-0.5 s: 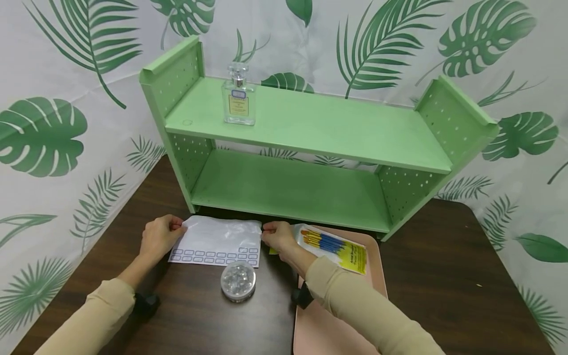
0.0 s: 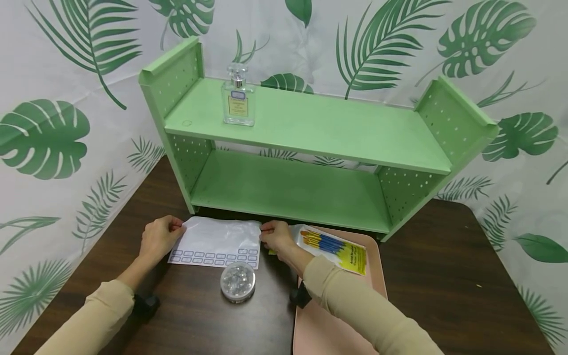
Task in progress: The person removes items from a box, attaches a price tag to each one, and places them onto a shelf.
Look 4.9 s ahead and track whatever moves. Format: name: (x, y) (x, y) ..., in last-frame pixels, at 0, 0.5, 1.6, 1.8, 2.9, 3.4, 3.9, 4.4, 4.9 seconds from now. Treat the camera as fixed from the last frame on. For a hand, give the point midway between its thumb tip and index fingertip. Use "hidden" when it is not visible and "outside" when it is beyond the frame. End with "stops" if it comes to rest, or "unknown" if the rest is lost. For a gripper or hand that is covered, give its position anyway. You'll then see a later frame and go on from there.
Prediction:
white sheet of price labels: (217, 243) (216, 242) (224, 226) (225, 225) (222, 233) (208, 237) (204, 240) (207, 236) (207, 236)
small blue-bordered price sticker: (242, 251) (241, 251) (253, 233) (253, 233) (261, 233) (270, 240) (273, 245) (274, 251) (271, 272)
small blue-bordered price sticker: (253, 251) (252, 252) (265, 233) (265, 233) (262, 241) (243, 243) (239, 250) (241, 246) (241, 246)
left hand: (184, 227) (183, 225) (186, 212) (188, 211) (186, 217) (175, 222) (172, 221) (224, 223) (269, 269)
right hand: (263, 233) (262, 235) (257, 231) (256, 232) (266, 234) (276, 241) (280, 245) (282, 251) (280, 274)

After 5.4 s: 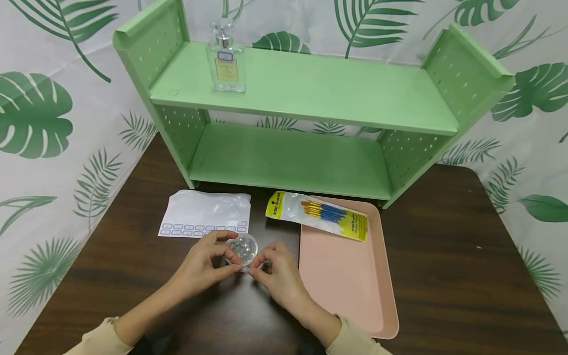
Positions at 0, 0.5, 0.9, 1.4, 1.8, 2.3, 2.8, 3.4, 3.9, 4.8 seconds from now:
left hand: (242, 266) (235, 271) (235, 271) (234, 270) (234, 270) (235, 269) (234, 267) (227, 263) (225, 258) (171, 147)
right hand: (255, 270) (248, 271) (248, 270) (247, 267) (248, 267) (249, 261) (250, 247) stops

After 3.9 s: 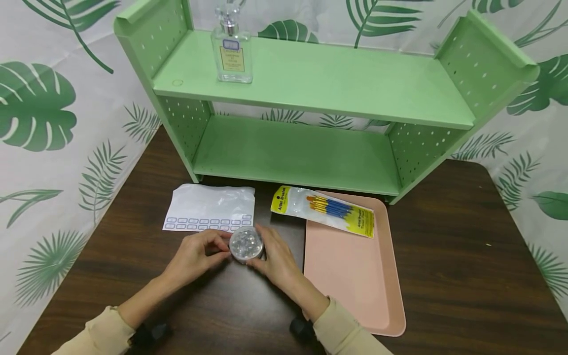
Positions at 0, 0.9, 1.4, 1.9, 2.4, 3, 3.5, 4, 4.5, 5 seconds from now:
clear round jar of metal pins: (246, 245) (246, 245) (248, 246) (249, 249) (269, 234) (334, 177) (388, 92) (388, 81) (381, 85) (380, 85)
small blue-bordered price sticker: hidden hidden hidden hidden (263, 247) (333, 191) (387, 100) (383, 88) (376, 91) (375, 91)
left hand: (230, 254) (174, 142) (183, 138) stops
right hand: (254, 242) (253, 243) (255, 246) (256, 248) (280, 231) (350, 177) (407, 90) (402, 77) (396, 76) (393, 76)

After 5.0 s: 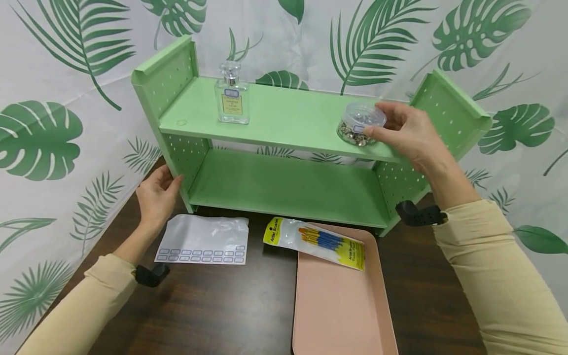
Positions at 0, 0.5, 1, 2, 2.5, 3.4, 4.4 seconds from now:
left hand: (181, 171) (181, 170) (182, 170) (182, 171) (183, 171) (182, 170) (227, 224)
right hand: (372, 118) (372, 116) (372, 115) (409, 121) (391, 214) (382, 248) (381, 248)

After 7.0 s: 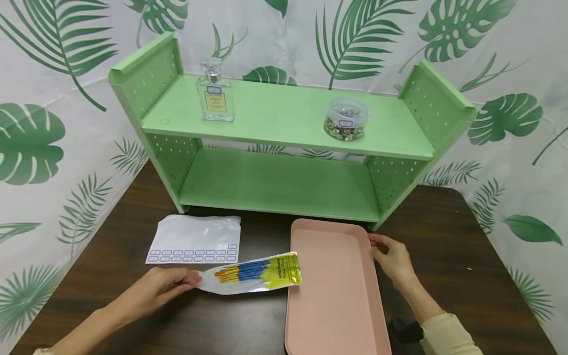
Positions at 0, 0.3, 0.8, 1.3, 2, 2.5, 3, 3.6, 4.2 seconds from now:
yellow pack of paintbrushes: (244, 275) (231, 280) (220, 284) (217, 285) stops
left hand: (199, 287) (189, 291) (182, 296) (181, 299) (185, 274) (160, 225) stops
right hand: (372, 242) (372, 242) (372, 242) (372, 242) (372, 242) (372, 241) (373, 238) (266, 220) (242, 232)

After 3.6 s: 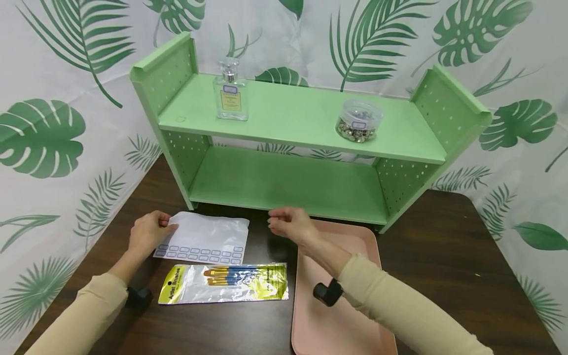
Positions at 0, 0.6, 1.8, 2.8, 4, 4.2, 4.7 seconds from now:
white sheet of price labels: (204, 238) (203, 238) (209, 233) (225, 229) (219, 235) stops
small blue-bordered price sticker: (239, 249) (237, 249) (243, 243) (266, 235) (268, 242) (269, 244) (268, 249)
left hand: (175, 224) (173, 224) (171, 216) (188, 213) (185, 219) stops
right hand: (275, 219) (251, 230) (254, 226) (265, 235) (274, 242) (275, 244) (272, 250)

